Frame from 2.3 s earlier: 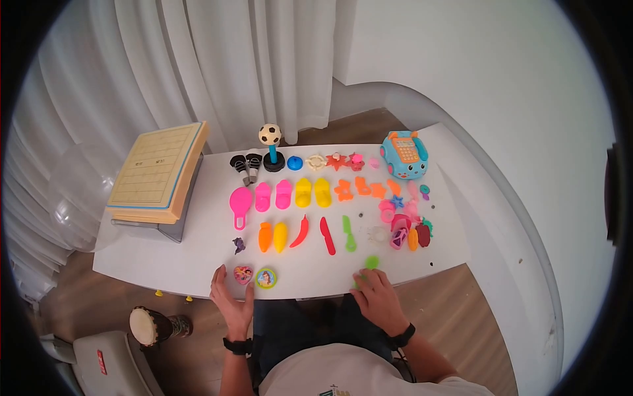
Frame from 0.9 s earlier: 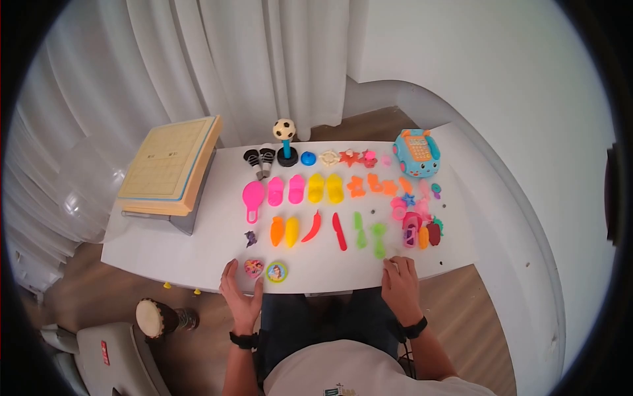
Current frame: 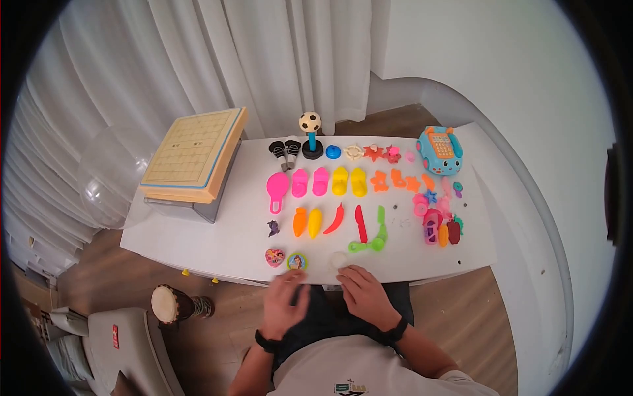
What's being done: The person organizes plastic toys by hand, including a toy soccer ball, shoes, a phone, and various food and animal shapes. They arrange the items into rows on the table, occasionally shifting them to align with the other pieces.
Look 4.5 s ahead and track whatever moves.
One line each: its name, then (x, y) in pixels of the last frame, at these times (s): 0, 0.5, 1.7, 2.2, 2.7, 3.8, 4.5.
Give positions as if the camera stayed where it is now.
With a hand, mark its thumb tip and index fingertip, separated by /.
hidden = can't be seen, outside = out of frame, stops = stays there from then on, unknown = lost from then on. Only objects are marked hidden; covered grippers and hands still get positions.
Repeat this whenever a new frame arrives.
green toy spoon: (366, 246) (365, 248) (401, 217) stops
purple and pink toy car: (430, 231) (430, 231) (430, 231) (430, 231) (430, 231) (431, 238) (354, 263)
left hand: (302, 288)/(298, 273) (336, 292)/(332, 267) (315, 295)/(313, 280) (309, 289)/(301, 268) (316, 292)/(310, 275) (338, 287)/(334, 268) (335, 288)/(338, 279)
right hand: (349, 286)/(344, 277) (357, 277)/(356, 259) (395, 255)/(399, 239) (397, 255)/(398, 234) (396, 255)/(399, 234) (427, 239)/(433, 227) (351, 273)/(355, 256)

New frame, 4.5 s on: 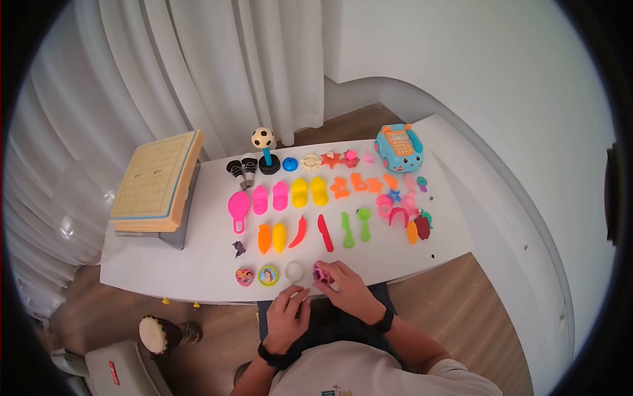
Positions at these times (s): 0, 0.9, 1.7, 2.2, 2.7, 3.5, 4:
pink toy fries carton: (398, 216) (375, 247) (350, 264) (347, 269) stops
orange toy bread: (411, 232) (411, 232) (411, 232) (411, 232) (405, 235) (376, 261) (376, 258)
dark red toy fries: (422, 227) (422, 227) (422, 227) (422, 227) (422, 227) (422, 225) (399, 252)
left hand: (307, 300)/(308, 291) (302, 302)/(303, 294) (306, 302)/(307, 294) (328, 308)/(331, 299) (331, 311)/(335, 301) (355, 312)/(362, 293) (379, 303)/(384, 269)
right hand: (319, 284)/(321, 266) (389, 245)/(385, 238) (362, 272)/(355, 253) (371, 267)/(357, 253) (405, 258)/(404, 246) (422, 247)/(424, 231) (400, 276)/(400, 262)

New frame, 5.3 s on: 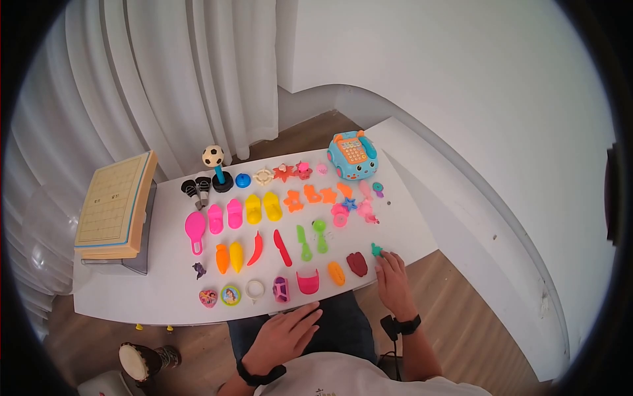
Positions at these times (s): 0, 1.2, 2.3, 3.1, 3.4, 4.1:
pink scalloped toy: (339, 210) (339, 210) (339, 212) (357, 226) stops
left hand: (315, 329)/(319, 313) (225, 320)/(243, 329) (165, 291)/(183, 301) stops
right hand: (379, 268)/(380, 259) (358, 233)/(357, 220) (358, 219)/(341, 210) (378, 215)/(373, 209) (374, 220)/(371, 215) (362, 231)/(353, 223)

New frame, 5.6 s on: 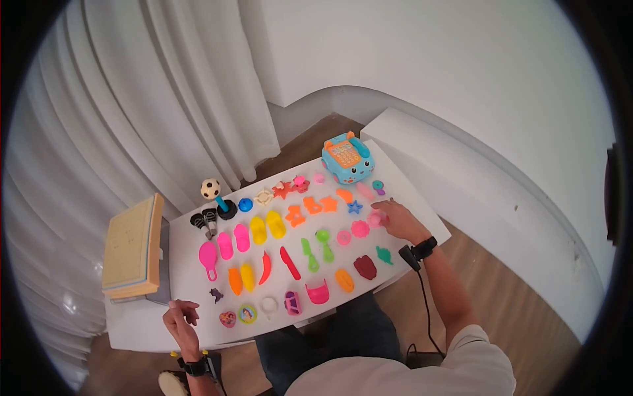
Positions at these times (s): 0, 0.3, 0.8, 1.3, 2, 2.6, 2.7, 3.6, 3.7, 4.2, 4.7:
tiny pink toy ice cream: hidden hidden (394, 216) (397, 217) (400, 244) stops
blue toy star: (354, 207) (354, 207) (357, 207) (354, 208) (390, 206) (393, 209) stops
left hand: (170, 299)/(197, 309) (274, 236)/(272, 242) (356, 210)/(354, 201) (354, 213)/(351, 205) (391, 212)/(386, 205) (402, 211)/(391, 201) (397, 203)/(386, 195) (207, 339)/(209, 340) (206, 343)/(208, 343) (190, 328)/(195, 326) (183, 315)/(188, 311)
right hand: (383, 221)/(375, 206) (388, 220)/(377, 205) (397, 223)/(396, 201) (402, 220)/(399, 203) (410, 252)/(402, 230) (416, 251)/(412, 228) (419, 251)/(417, 228) (402, 220)/(395, 207) (400, 221)/(393, 209) (389, 260)/(379, 247) (378, 271)/(374, 260)

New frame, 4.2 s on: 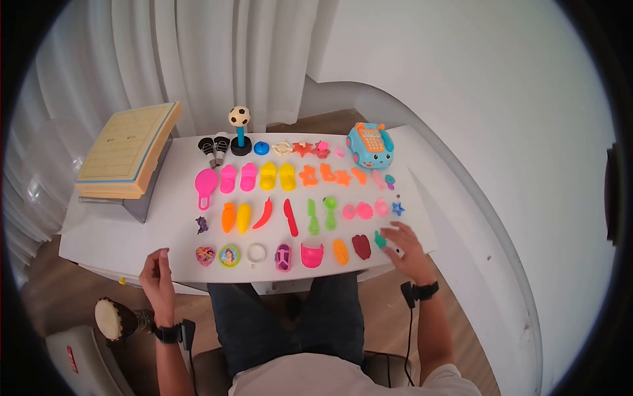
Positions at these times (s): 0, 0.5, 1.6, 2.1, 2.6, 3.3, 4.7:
left hand: (162, 253)/(167, 252) (157, 236)/(163, 235) (171, 238)/(171, 241) stops
right hand: (388, 247)/(385, 230) (379, 252)/(380, 239) (422, 223)/(422, 220) stops

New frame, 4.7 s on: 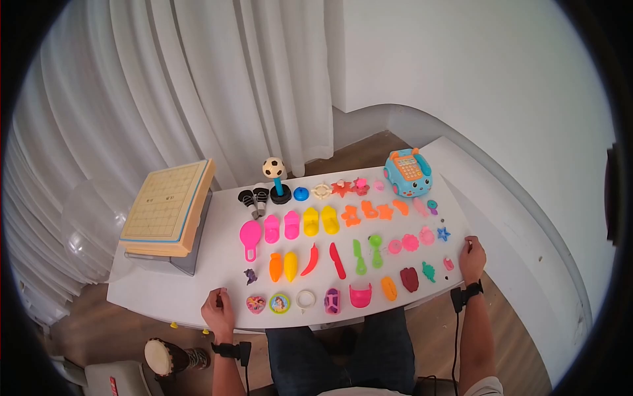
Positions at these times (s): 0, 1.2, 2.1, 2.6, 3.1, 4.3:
green toy fork: (359, 257) (359, 257) (349, 253) (344, 248) (344, 248) hidden
white ring bracelet: (306, 299) (306, 299) (306, 299) (306, 299) (328, 259) hidden
purple and pink toy car: (332, 301) (332, 301) (339, 282) (333, 282) (343, 277) (379, 262)
pink toy fries carton: (360, 296) (360, 296) (357, 262) (362, 257) stops
teal toy candy: (428, 270) hidden (386, 251) (387, 247) (367, 264) (377, 259)
light pink toy cup: (426, 237) (426, 237) (426, 237) (426, 232) hidden (378, 236)
blue toy star: (443, 234) (443, 234) (443, 234) (442, 231) (383, 228) (380, 226)
pink heart-shaped princess box: (255, 304) hidden (297, 262) stops
orange toy carrot: (276, 266) (276, 266) (276, 266) (276, 266) (278, 252) hidden
yellow toy corn: (291, 265) (291, 265) (292, 246) (291, 247) (295, 241) (343, 239)
red toy chili pepper: (313, 260) (313, 260) (310, 242) (310, 249) (311, 241) hidden
pink toy hand mirror: (250, 237) (250, 237) (250, 237) (250, 237) (250, 237) (298, 238)
pink toy slipper: (272, 229) (272, 229) (272, 229) (272, 229) (272, 229) (290, 220)
left hand: (222, 290)/(223, 292) (311, 329)/(256, 286) (352, 286)/(321, 253) (288, 284)/(237, 257) (350, 287)/(313, 250) (331, 258)/(314, 237)
right hand: (469, 245)/(468, 239) (419, 257)/(430, 249) (354, 271)/(367, 249) (423, 237)/(435, 225) (367, 250)/(372, 233) (402, 210)/(404, 202)

